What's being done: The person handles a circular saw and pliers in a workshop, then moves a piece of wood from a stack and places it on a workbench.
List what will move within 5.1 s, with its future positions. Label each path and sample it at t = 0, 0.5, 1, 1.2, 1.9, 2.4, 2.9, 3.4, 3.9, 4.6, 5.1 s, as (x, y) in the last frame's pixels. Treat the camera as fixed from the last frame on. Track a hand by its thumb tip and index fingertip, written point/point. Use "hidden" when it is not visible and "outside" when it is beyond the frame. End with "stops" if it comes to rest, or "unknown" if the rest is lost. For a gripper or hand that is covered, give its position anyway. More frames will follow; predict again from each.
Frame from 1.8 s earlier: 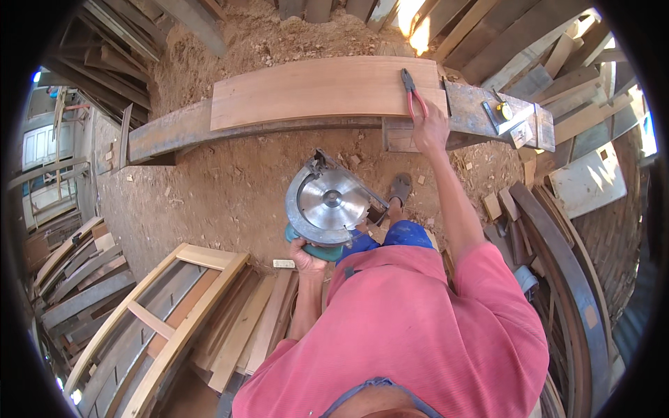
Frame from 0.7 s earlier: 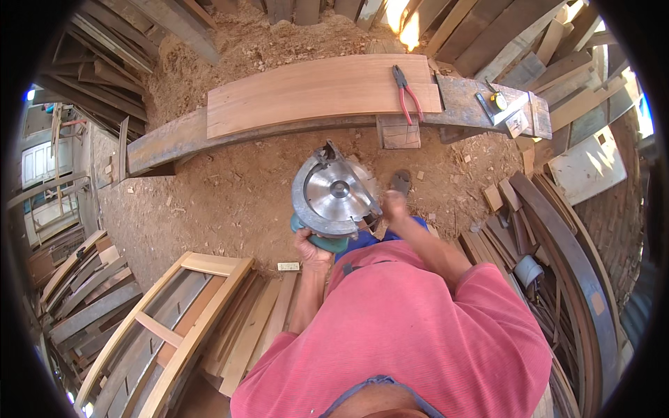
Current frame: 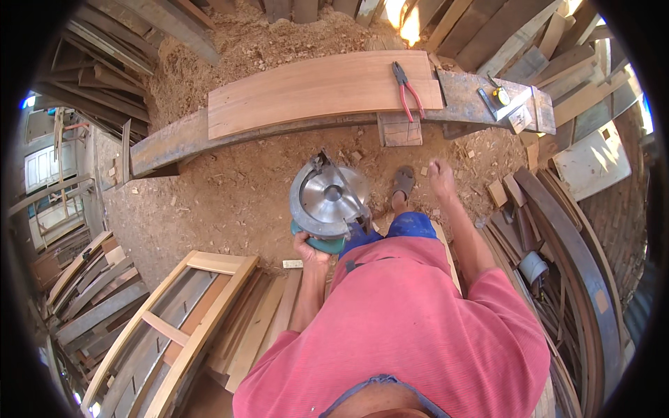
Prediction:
circular saw with teal handle: (328, 203) (335, 199) (343, 188) (343, 192) (341, 196) (332, 200) (316, 200) (315, 199) (308, 212) (309, 232) (315, 236)
red-handled pliers: (405, 86) (405, 86) (405, 86) (405, 86) (404, 81) (412, 153) (386, 209) (375, 227) (398, 196) (342, 184) (352, 179)
left hand: (305, 231)/(307, 221) (314, 230)/(315, 215) (318, 219)/(318, 212) (316, 222)/(319, 209) (320, 222)/(321, 224) (312, 215)/(312, 221) (294, 227)/(297, 229) (296, 217)/(298, 219) (286, 244)/(289, 237) (280, 271)/(284, 246) (287, 274)/(289, 248)
right hand: (432, 165)/(432, 163) (432, 153)/(428, 158) (422, 163)/(418, 166) (439, 143)/(443, 140) (406, 100)/(410, 86) (415, 165)/(408, 160) (403, 235)/(400, 230) (394, 248)/(392, 246) (416, 220)/(414, 219) (353, 221)/(358, 223) (360, 215)/(360, 216)

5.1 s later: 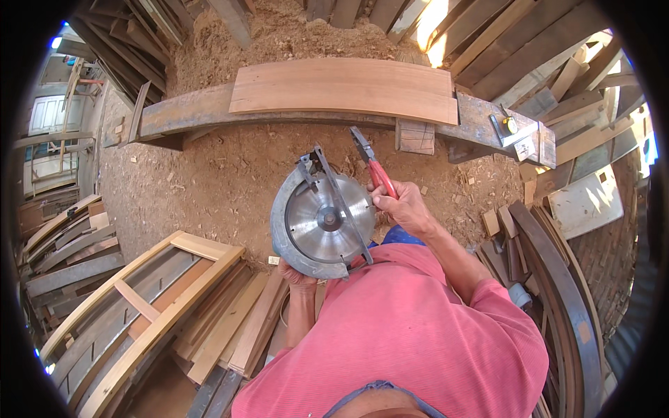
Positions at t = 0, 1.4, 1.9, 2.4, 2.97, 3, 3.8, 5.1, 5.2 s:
circular saw with teal handle: (322, 219) (329, 191) (329, 191) (332, 191) (339, 184) (339, 184) (342, 184) stops
red-handled pliers: (373, 163) (380, 215) (380, 216) (379, 217) (385, 212) (385, 212) (389, 215) (395, 219) (395, 219)
left hand: (287, 253)/(293, 228) (312, 206)/(312, 209) (314, 207)/(312, 210) (317, 205)/(316, 208) (323, 196)/(321, 198) (323, 195)/(321, 198) (325, 196)/(322, 195) stops
right hand: (375, 200)/(373, 201) (406, 237)/(401, 237) (402, 237)/(398, 236) (400, 236)/(395, 235) (401, 236)/(397, 234) (401, 236)/(398, 233) (402, 235)/(400, 237) stops

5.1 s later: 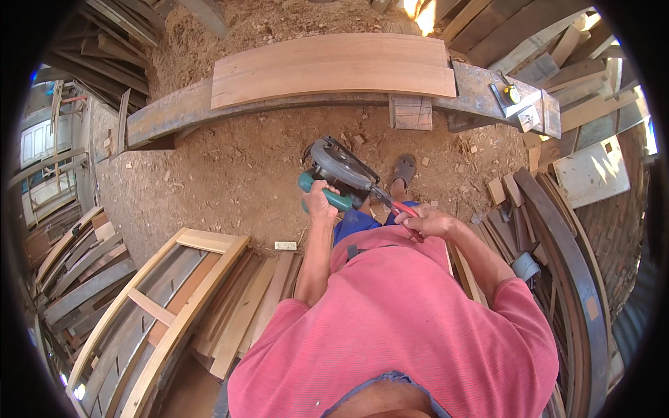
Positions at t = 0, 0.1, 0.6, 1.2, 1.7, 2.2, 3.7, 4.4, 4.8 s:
circular saw with teal handle: (340, 171) (340, 172) (339, 173) (340, 172) (339, 175) (344, 172) (361, 195) (329, 238) (343, 230)
red-handled pliers: (395, 206) (395, 206) (390, 204) (394, 206) (392, 212) (419, 192) (486, 104) hidden hidden
left hand: (324, 181)/(320, 182) (325, 181)/(320, 182) (324, 183)/(319, 183) (327, 180)/(321, 178) (327, 182)/(323, 182) (328, 180)/(326, 182) (355, 189)/(353, 190) (309, 246)/(316, 229) (341, 250)/(337, 232)
right hand: (406, 223)/(399, 222) (407, 223)/(399, 223) (402, 221)/(402, 226) (403, 222)/(407, 228) (401, 228)/(406, 238) (422, 207)/(425, 209) (400, 116)/(396, 108) (323, 250)/(322, 241) (349, 244)/(353, 238)

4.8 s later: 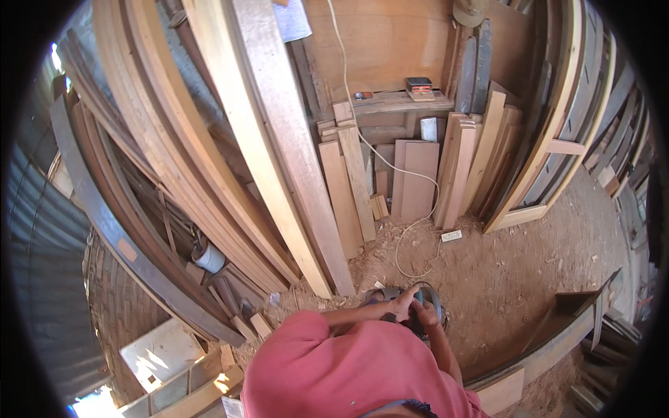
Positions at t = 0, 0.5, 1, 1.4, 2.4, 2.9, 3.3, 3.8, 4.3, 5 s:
circular saw with teal handle: (420, 307) (430, 325) (436, 334) (427, 341) (426, 339) (419, 346) (407, 345) (407, 342) (406, 351) (423, 345)
left hand: (419, 288)/(424, 302) (367, 281)/(371, 283) (334, 216)/(307, 211) (304, 141)/(263, 136) (310, 151)/(268, 141) (310, 147)/(268, 142) (306, 138)/(267, 134) (354, 236)/(352, 216) (370, 277)/(378, 271) (380, 288)/(380, 281)
right hand: (414, 299)/(410, 301) (415, 325)/(417, 329) (421, 331)/(424, 332) (418, 332)/(415, 338) (413, 331)/(412, 337) (412, 330)/(407, 339) (398, 327)/(396, 334) (397, 326)/(397, 332) (404, 336)/(401, 345) (419, 336)/(415, 344)

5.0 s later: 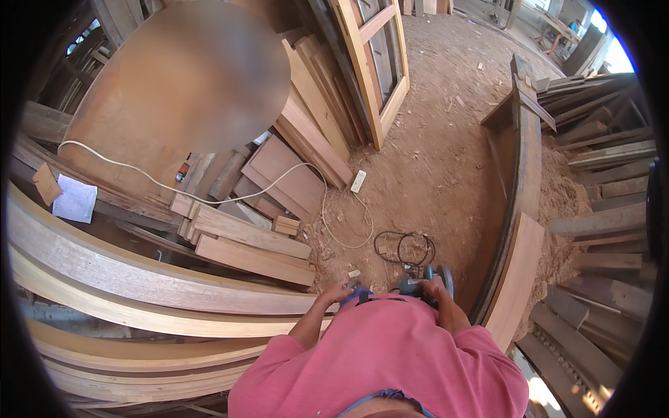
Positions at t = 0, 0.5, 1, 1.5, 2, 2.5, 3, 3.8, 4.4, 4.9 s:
circular saw with teal handle: (431, 283) (431, 279) (436, 278) (441, 267) (424, 254) (418, 251) (418, 251) hidden hidden hidden
left hand: (353, 291)/(347, 284) (368, 289)/(359, 279) (370, 300)/(361, 287) (356, 281)/(347, 265) (347, 281)/(341, 264) (355, 280)/(346, 266) (347, 248)/(344, 249) (329, 231)/(329, 237) (378, 146)/(375, 150) (314, 91)/(300, 95)
right hand: (420, 282)/(425, 288) (419, 278)/(425, 282) (422, 270)/(427, 277) (426, 262)/(433, 264) (409, 259)/(411, 256) (397, 271)/(399, 270) (415, 272)/(414, 275) (396, 59)/(385, 60) (522, 2)/outside (435, 99)/(433, 105)

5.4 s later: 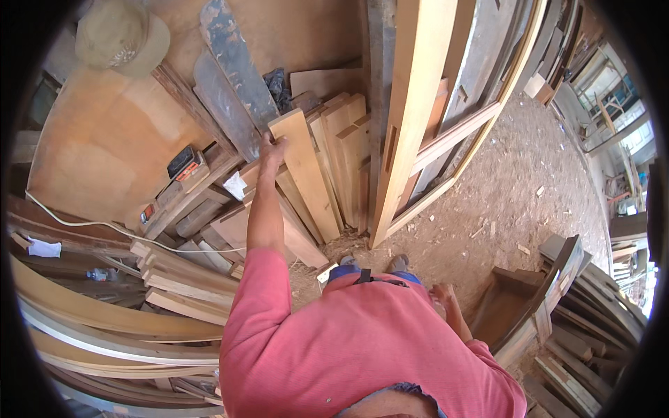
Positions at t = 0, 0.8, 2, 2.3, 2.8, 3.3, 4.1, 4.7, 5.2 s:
long narrow yellowish plank: (304, 172) (352, 263) (327, 252) stops
wide yellowish board: (293, 199) (293, 199) (317, 205) (327, 222) (341, 235) (342, 245) (352, 255) (354, 277) (351, 274)
short yellowish board: hidden hidden (279, 158) (279, 158) (279, 158) (279, 168) (294, 183) (311, 210) (313, 211)
left hand: (288, 139)/(277, 131) (345, 285)/(343, 268) (314, 255)/(293, 240) (320, 241)/(300, 225) (329, 259)/(323, 250) (334, 275)/(328, 266) (335, 275)/(308, 265) (337, 280)/(308, 262) (336, 273)/(327, 255)
right hand: (430, 289)/(431, 292) (372, 241)/(374, 239) (324, 203)/(319, 181) (336, 215)/(334, 205) (322, 201)/(318, 189) (307, 157)/(304, 151) (344, 226)/(338, 213) (362, 258)/(353, 244) (362, 260)/(353, 245)

